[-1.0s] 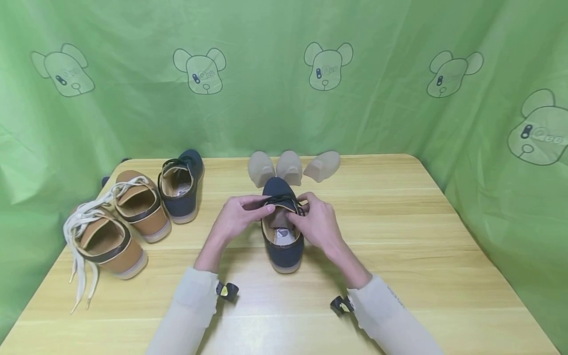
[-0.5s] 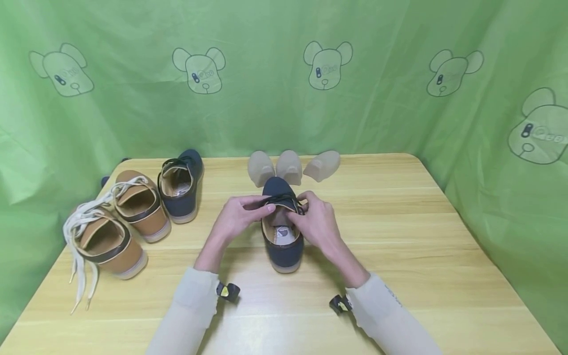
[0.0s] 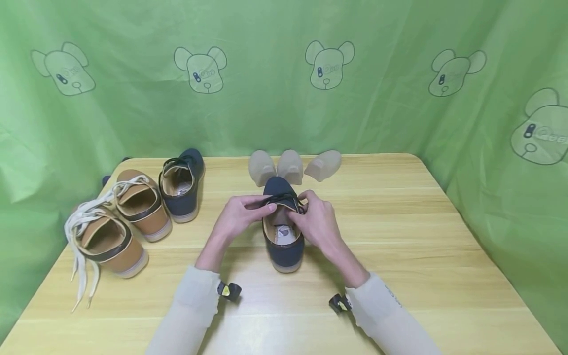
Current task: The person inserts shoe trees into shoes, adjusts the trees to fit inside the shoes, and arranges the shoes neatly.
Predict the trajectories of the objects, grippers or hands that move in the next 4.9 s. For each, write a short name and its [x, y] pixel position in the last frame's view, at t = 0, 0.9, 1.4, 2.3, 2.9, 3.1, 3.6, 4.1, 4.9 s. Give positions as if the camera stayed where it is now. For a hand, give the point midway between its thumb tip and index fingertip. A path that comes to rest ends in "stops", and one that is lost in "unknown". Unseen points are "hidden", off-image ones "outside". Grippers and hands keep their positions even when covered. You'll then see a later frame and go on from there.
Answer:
navy shoe with black laces: [284, 227] [284, 227] [284, 226] [285, 226] [285, 226] [285, 227] [286, 227] [287, 226] [305, 220]
beige shoe tree: [280, 217] [282, 217] [283, 216] [284, 217] [284, 217] [284, 218] [285, 218] [287, 217] [305, 208]
right hand: [307, 205] [309, 206] [309, 207] [310, 211] [311, 211] [311, 210] [312, 211] [315, 209] [334, 203]

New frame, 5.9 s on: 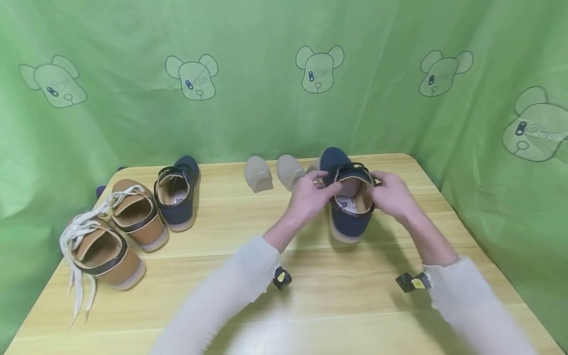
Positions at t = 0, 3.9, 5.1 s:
navy shoe with black laces: [348, 196] [392, 194] [390, 194]
beige shoe tree: [350, 187] [396, 186] [394, 187]
left hand: [346, 179] [382, 201] [256, 182]
right hand: [377, 184] [424, 181] [356, 162]

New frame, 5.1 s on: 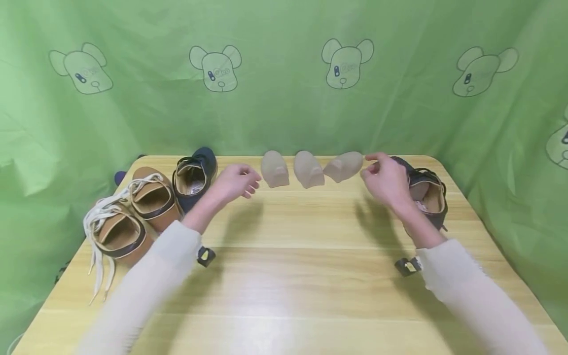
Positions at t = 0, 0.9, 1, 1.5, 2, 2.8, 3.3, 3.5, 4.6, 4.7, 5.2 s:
navy shoe with black laces: [194, 178] [194, 178] [194, 178] [194, 178] [194, 184] [195, 184] [197, 184] [202, 187] [240, 204] stops
left hand: [273, 178] [213, 171] [205, 166] [188, 161] [194, 167] [197, 176] [199, 176] [204, 177] [241, 192] stops
right hand: [379, 163] [308, 181] [300, 181] [265, 169] [234, 177] [218, 188] [223, 189] [228, 190] [267, 208] [266, 202] [264, 191]

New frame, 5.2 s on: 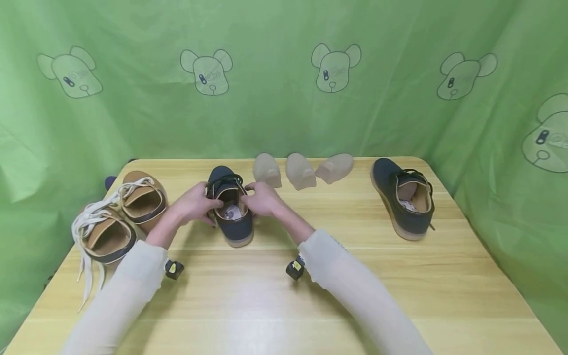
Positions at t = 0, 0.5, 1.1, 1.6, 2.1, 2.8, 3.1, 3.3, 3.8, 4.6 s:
navy shoe with black laces: [231, 206] [233, 208] [251, 200] [277, 214] [292, 218] [291, 226] [292, 228] stops
left hand: [234, 196] [232, 194] [250, 186] [277, 196] [291, 202] [292, 209] [293, 210] [294, 212] [295, 214] [299, 208]
right hand: [257, 192] [256, 203] [276, 197] [303, 210] [316, 214] [317, 221] [317, 223] [318, 224] stops

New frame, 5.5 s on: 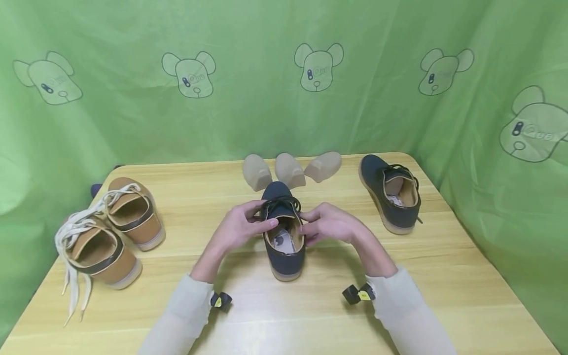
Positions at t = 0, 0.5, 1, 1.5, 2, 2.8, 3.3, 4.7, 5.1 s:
right hand: [309, 226] [308, 226] [309, 225] [308, 225] [311, 216] [329, 160] [334, 159] [337, 169] [336, 171]

